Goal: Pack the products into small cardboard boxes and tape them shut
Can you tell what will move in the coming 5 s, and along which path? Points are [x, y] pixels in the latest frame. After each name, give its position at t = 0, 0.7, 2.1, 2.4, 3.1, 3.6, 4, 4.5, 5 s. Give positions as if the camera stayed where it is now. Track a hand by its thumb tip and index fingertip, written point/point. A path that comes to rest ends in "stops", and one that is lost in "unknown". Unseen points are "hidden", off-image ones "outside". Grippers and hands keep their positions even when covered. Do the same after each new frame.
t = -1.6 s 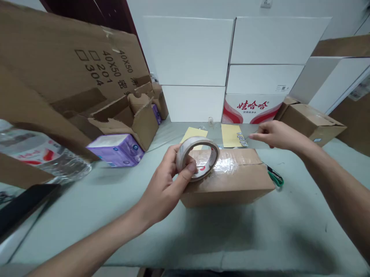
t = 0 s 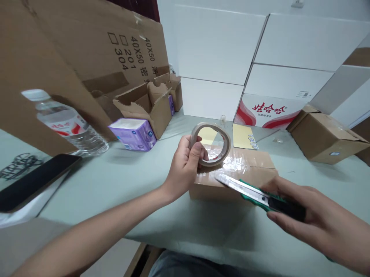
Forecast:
clear tape roll: [210, 145] [167, 166] hidden hidden hidden hidden hidden hidden hidden
green utility knife: [263, 199] [276, 167] [276, 176] stops
small cardboard box: [231, 175] [231, 175] [218, 175] [205, 174] [196, 187] [202, 182] stops
small blue-edged label sticker: hidden hidden hidden hidden [245, 154] [250, 150] [253, 195] [231, 201] [220, 193]
left hand: [202, 141]/[202, 144] [172, 152]/[167, 157] [176, 152]/[189, 148] [169, 147]/[182, 145] [172, 141]/[183, 139] [172, 139]/[179, 138] stops
right hand: [263, 209]/[258, 199] [273, 169]/[273, 166] [260, 196]/[263, 199] [260, 163]/[261, 169] [243, 152]/[244, 148] [250, 148]/[249, 156] [257, 190]/[258, 201] [245, 192]/[244, 206] [236, 192]/[223, 198]

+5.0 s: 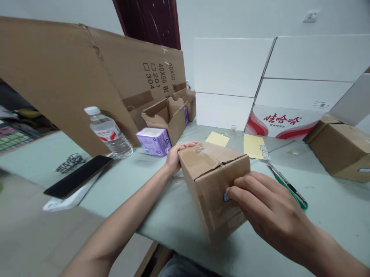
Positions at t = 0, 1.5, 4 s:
purple tissue pack: [154, 141] [154, 141] [197, 191]
small blue-edged label sticker: [227, 196] [234, 216] hidden
left hand: [185, 147]/[193, 146] [188, 148]/[198, 148] [198, 221]/[174, 169]
right hand: [241, 195]/[229, 201] [227, 222]/[266, 157] [225, 219]/[227, 160]

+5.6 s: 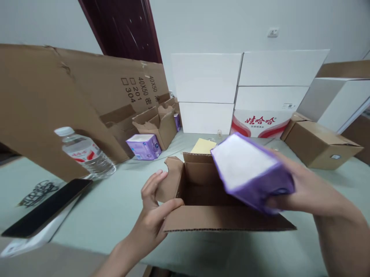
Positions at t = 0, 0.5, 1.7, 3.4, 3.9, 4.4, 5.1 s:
clear tape roll: hidden hidden [174, 178] [167, 182] [203, 154] [217, 163] [232, 159]
small cardboard box: [214, 196] [223, 193] [219, 198] hidden [231, 197] [227, 201] [227, 201]
left hand: [171, 209]/[184, 204] [176, 217]/[182, 219] [143, 211]/[179, 212] [164, 191]/[164, 190] [206, 174]/[214, 163] [217, 180]/[228, 172] [218, 163]/[226, 183]

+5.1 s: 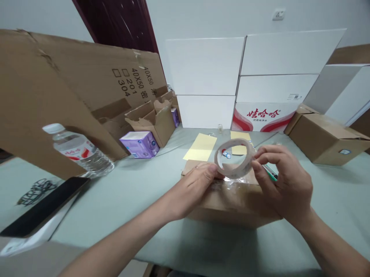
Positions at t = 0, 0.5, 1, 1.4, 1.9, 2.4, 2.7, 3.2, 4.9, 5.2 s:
clear tape roll: [234, 158] [210, 152] [203, 158] [202, 156] [202, 152] [202, 153] [203, 155] [197, 155] [194, 154] [193, 154]
green utility knife: [271, 173] [271, 173] [271, 173] [271, 173] [271, 173] [271, 173] [271, 173] [271, 173] [287, 160] [234, 169]
left hand: [218, 163]/[227, 183] [201, 149]/[200, 152] [191, 148]/[195, 145] [192, 146]/[197, 143] [192, 141]/[198, 138] [193, 141]/[200, 138] [195, 145]/[202, 142] [197, 152]/[199, 157] [184, 143]/[189, 147] [185, 142]/[189, 148]
right hand: [254, 161]/[256, 166] [247, 173]/[246, 180] [225, 180]/[221, 188] [224, 182]/[217, 190] [222, 184]/[215, 186] [220, 183]/[214, 187] [213, 189]/[210, 187] [215, 211]/[205, 181] [283, 166]/[287, 159] [249, 161]/[238, 161]

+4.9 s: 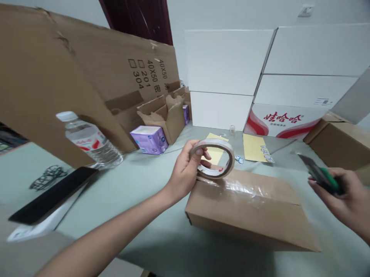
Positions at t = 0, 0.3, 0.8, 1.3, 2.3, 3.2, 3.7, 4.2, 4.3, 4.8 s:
clear tape roll: [213, 159] [212, 159] [209, 154] [168, 176] hidden hidden hidden hidden hidden hidden
green utility knife: [320, 175] [261, 182] [248, 172] [281, 179] [319, 197] stops
small cardboard box: [249, 209] [249, 209] [249, 209] [249, 209] hidden [229, 200] [221, 208] [213, 217] [217, 215] [230, 204]
small blue-edged label sticker: hidden hidden hidden hidden hidden hidden hidden hidden [259, 179] [267, 170]
left hand: [203, 145]/[206, 149] [204, 144]/[207, 151] [199, 139]/[203, 147] [171, 166]/[169, 166] unknown
right hand: [312, 181]/[317, 173] [277, 174]/[263, 171] [263, 165]/[253, 163] [287, 182]/[285, 182] [255, 174]/[254, 171] [276, 204]/[284, 207] [240, 177]/[241, 177] [247, 172]/[246, 166] [254, 174]/[253, 170] [263, 168]/[264, 173]

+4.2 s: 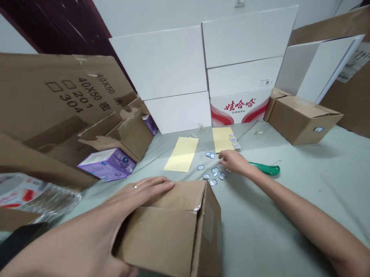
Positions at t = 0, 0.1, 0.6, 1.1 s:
small cardboard box: [172, 229] [176, 226] [187, 210] [184, 209]
small blue-edged label sticker: hidden [229, 169] [226, 161] [208, 201]
left hand: [131, 260]/[165, 184] [135, 256]/[169, 181] [146, 235]/[175, 169] [141, 238]/[169, 169]
right hand: [216, 166]/[216, 161] [223, 167]/[223, 162] [222, 160]/[226, 164] [201, 204]/[214, 197]

